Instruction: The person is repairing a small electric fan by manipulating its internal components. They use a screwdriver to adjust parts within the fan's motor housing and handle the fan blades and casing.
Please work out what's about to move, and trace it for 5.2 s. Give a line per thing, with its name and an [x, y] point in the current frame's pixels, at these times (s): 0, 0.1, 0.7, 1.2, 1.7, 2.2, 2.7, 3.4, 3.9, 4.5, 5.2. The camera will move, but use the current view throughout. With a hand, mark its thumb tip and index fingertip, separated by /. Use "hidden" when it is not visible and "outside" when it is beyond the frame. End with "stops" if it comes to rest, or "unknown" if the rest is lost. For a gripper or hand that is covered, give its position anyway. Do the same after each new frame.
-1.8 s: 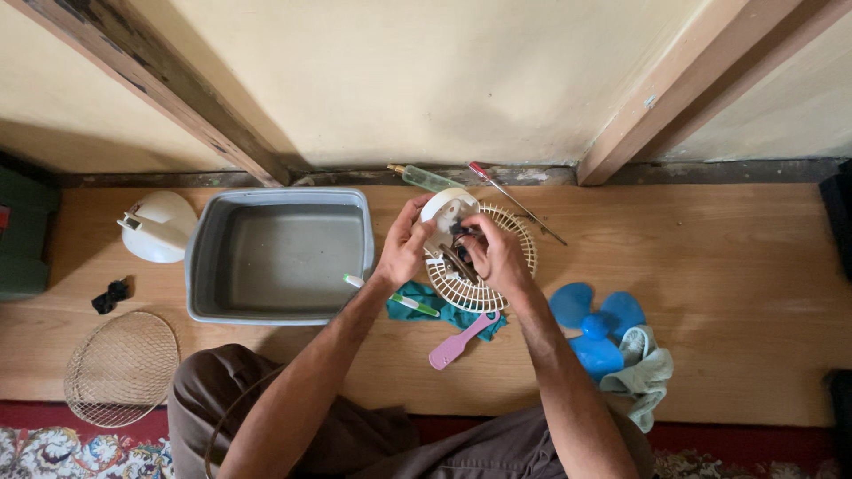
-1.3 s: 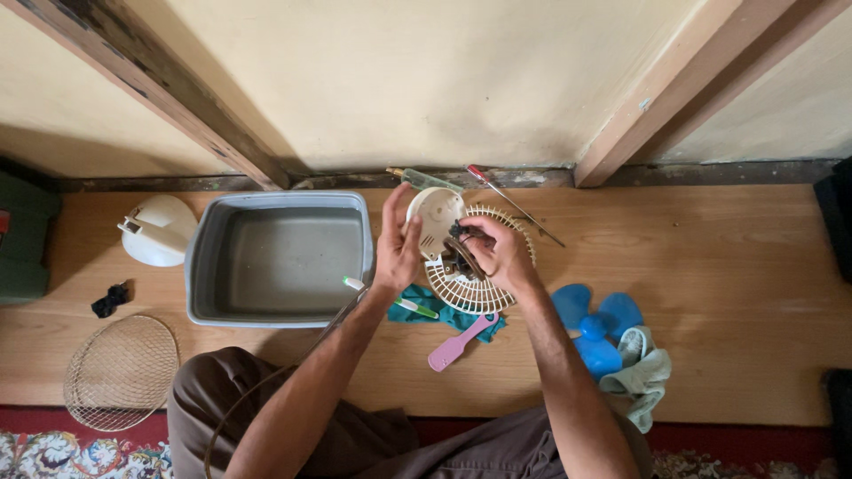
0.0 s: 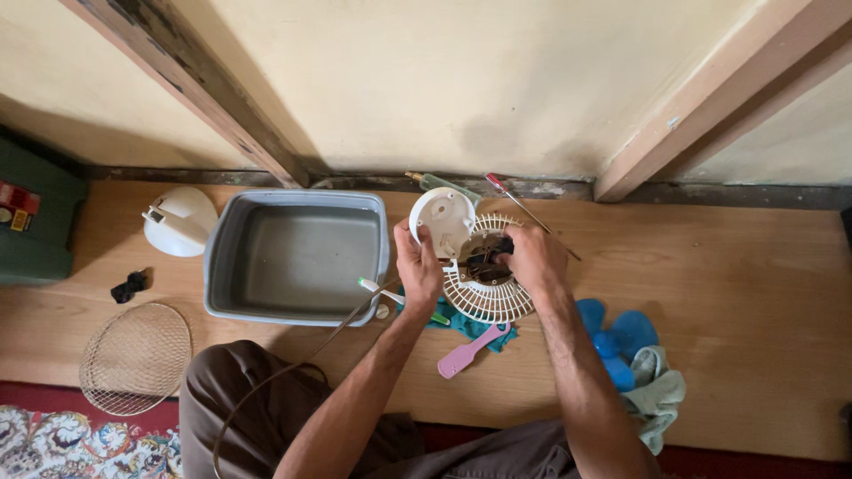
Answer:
white fan motor housing cover: [442, 220] [439, 217] [460, 207] [472, 214] [468, 221] [473, 225] [469, 221] [477, 225] [478, 226] [483, 230] [490, 231]
small black wired switch: [506, 245] [506, 242] [498, 238] [483, 236] [489, 230] [488, 236] [488, 236] [483, 235] [485, 234] [487, 235] [492, 234]
left hand: [425, 227]/[421, 220] [427, 230]/[418, 220] [453, 224]/[438, 206] [467, 234]/[457, 216] [459, 227]/[459, 212] [464, 231]/[455, 214] [461, 232]/[443, 207] [473, 239]/[471, 224] [475, 242]/[469, 228] [482, 249]/[468, 240] [484, 244]/[481, 225]
right hand: [499, 258]/[504, 237] [503, 252]/[503, 237] [502, 240]/[496, 230] [494, 232]/[489, 220] [490, 233]/[494, 221] [495, 238]/[494, 225] [496, 238]/[496, 225] [494, 236]/[496, 225] [497, 237]/[498, 224] [500, 238]/[499, 226] [504, 234]/[500, 225]

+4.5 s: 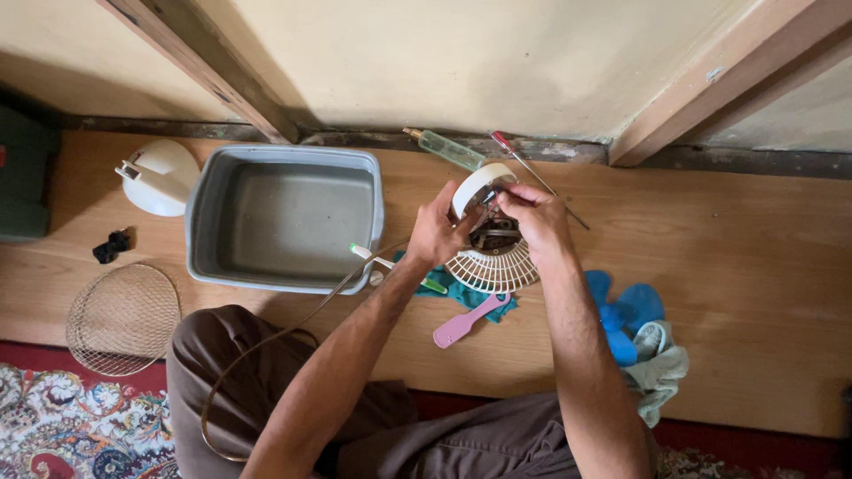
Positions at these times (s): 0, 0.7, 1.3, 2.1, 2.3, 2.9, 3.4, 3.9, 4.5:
white fan rear grille with motor: [493, 243] [493, 244] [490, 244] [496, 242] [502, 234] stops
left hand: [480, 211]/[465, 201] [482, 206]/[479, 185] [475, 205]/[475, 179] [481, 200]/[479, 177] [481, 202]/[480, 180] [482, 199]/[483, 180] [482, 195]/[484, 173] [482, 197]/[484, 175] [477, 200]/[479, 181]
right hand: [500, 199]/[499, 186] [504, 196]/[501, 186] [500, 192]/[502, 179] [516, 186]/[517, 183] [575, 176]/[572, 172] [583, 198]/[575, 191] [582, 197]/[578, 189] [584, 181]/[592, 186] [565, 195]/[560, 201]

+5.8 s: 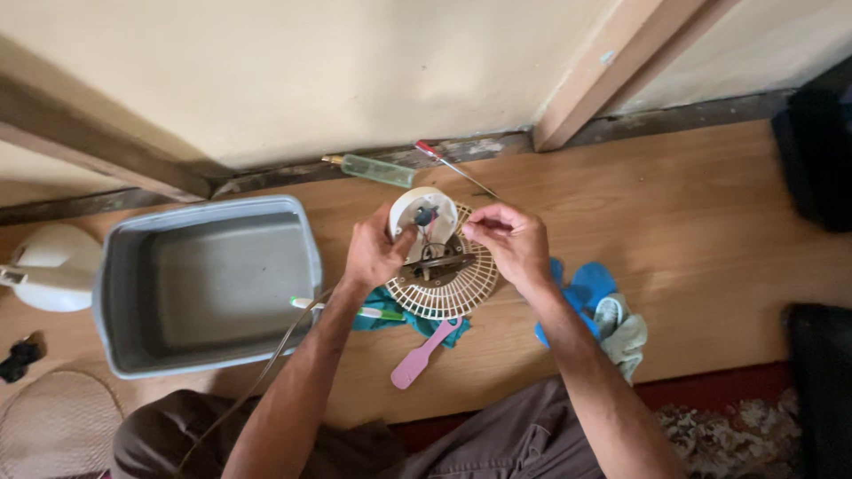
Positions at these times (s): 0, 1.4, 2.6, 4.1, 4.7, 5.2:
white fan rear grille with motor: [442, 261] [433, 273] [432, 275] [436, 271] [438, 277] [434, 278]
small black wired switch: [425, 216] [431, 221] [436, 221] [427, 217] [440, 230] [444, 226]
left hand: [413, 230]/[409, 211] [418, 238]/[415, 223] [426, 229]/[422, 207] [420, 224]/[417, 210] [431, 224]/[433, 204] [438, 225]/[425, 201]
right hand: [468, 229]/[471, 220] [448, 217]/[457, 205] [448, 217]/[462, 208] [451, 225]/[451, 221] [438, 232]/[439, 218] [446, 229]/[451, 217]

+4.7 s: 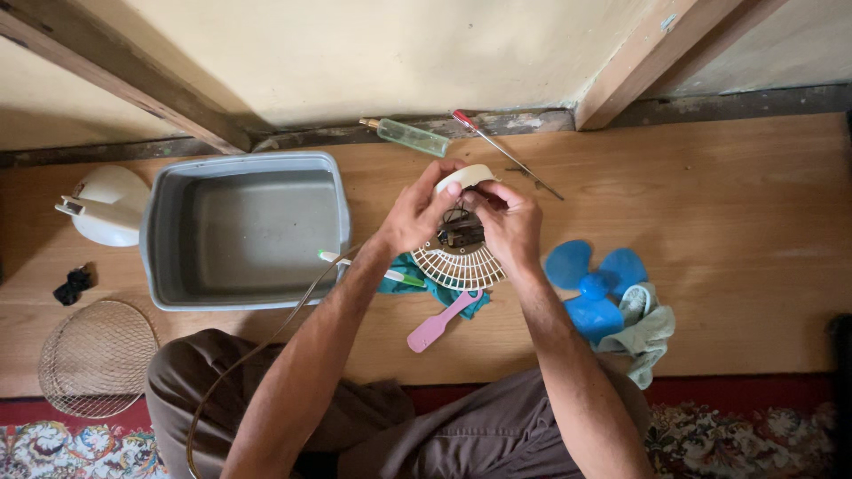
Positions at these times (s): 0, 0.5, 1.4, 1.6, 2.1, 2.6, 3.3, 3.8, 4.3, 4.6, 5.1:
left hand: [460, 183]/[464, 166] [467, 186]/[456, 162] [463, 182]/[456, 165] [475, 176]/[469, 158] [493, 183]/[489, 167] [494, 207]/[491, 175] [473, 203]/[490, 173] [471, 205]/[482, 174] [459, 201]/[470, 169] [460, 198]/[470, 166] [474, 204]/[481, 176]
right hand: [467, 195]/[469, 183] [474, 193]/[481, 181] [475, 201]/[479, 189] [477, 206]/[472, 189] [484, 214]/[479, 188] [495, 214]/[483, 198] [486, 200]/[484, 187] [478, 197]/[480, 187] [509, 194]/[498, 177] [502, 201]/[499, 194] [491, 220]/[490, 196]

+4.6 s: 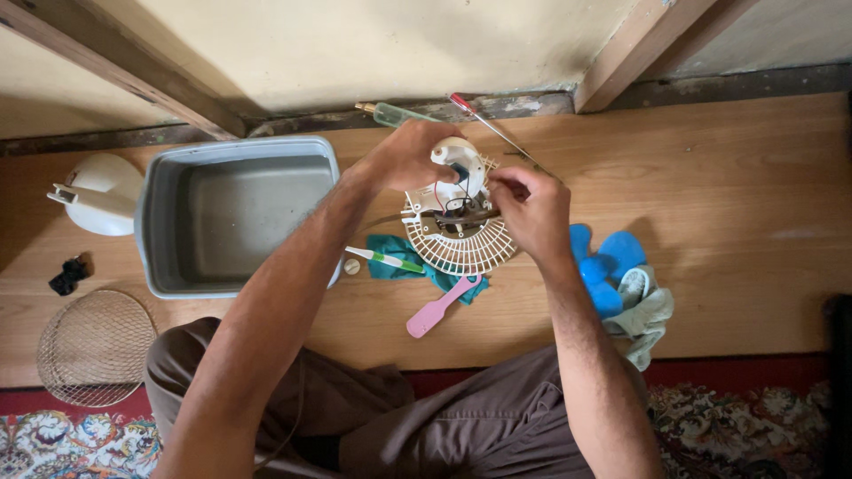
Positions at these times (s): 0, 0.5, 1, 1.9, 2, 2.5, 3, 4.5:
white fan motor housing cover: [458, 166] [465, 169] [473, 169] [471, 172] [466, 173] [432, 175] [417, 186] [409, 202]
white fan rear grille with motor: [461, 220] [464, 221] [463, 221] [459, 224] [456, 226] [448, 215] [455, 212] [443, 216]
small black wired switch: [458, 173] [469, 177] [475, 177] [467, 181] [461, 180] [432, 172] [416, 176] [415, 188]
left hand: [454, 180]/[464, 148] [467, 186]/[474, 158] [469, 187]/[477, 155] [467, 191]/[465, 156] [463, 191]/[459, 161] [431, 178]/[424, 146] [415, 182]/[402, 164] [414, 197]/[409, 183]
right hand: [496, 183]/[492, 175] [484, 202]/[483, 178] [489, 190]/[489, 180] [480, 186]/[479, 186] [476, 186]/[473, 185] [508, 192]/[508, 194] [473, 208]/[486, 219] [429, 196]/[424, 179]

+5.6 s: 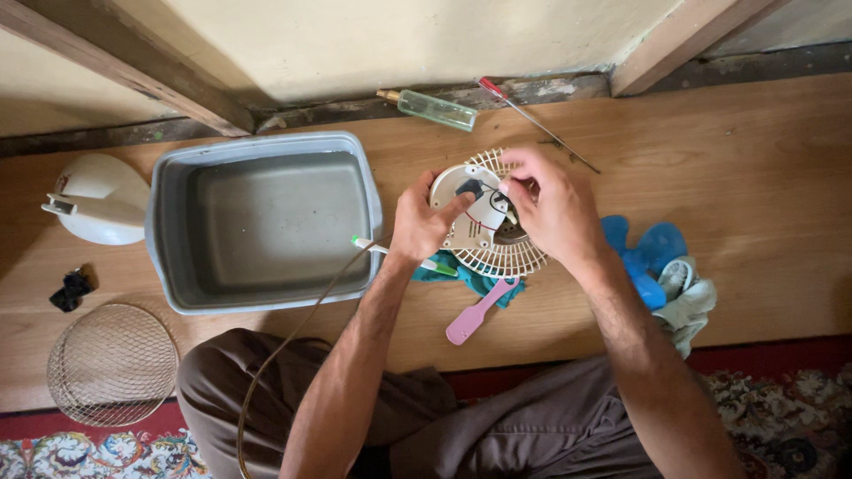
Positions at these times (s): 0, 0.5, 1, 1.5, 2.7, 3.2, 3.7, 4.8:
small black wired switch: [470, 190] [474, 191] [477, 190] [478, 191] [480, 190] [486, 186] stops
left hand: [471, 197]/[456, 177] [475, 199]/[461, 176] [476, 200]/[464, 178] [479, 200]/[466, 176] [479, 198]/[471, 169] stops
right hand: [503, 183]/[504, 166] [498, 191]/[494, 178] [495, 195]/[492, 184] [496, 192]/[493, 181] [496, 189]/[509, 181] [507, 187]/[522, 175] [504, 187]/[513, 187] [528, 140]/[533, 126]

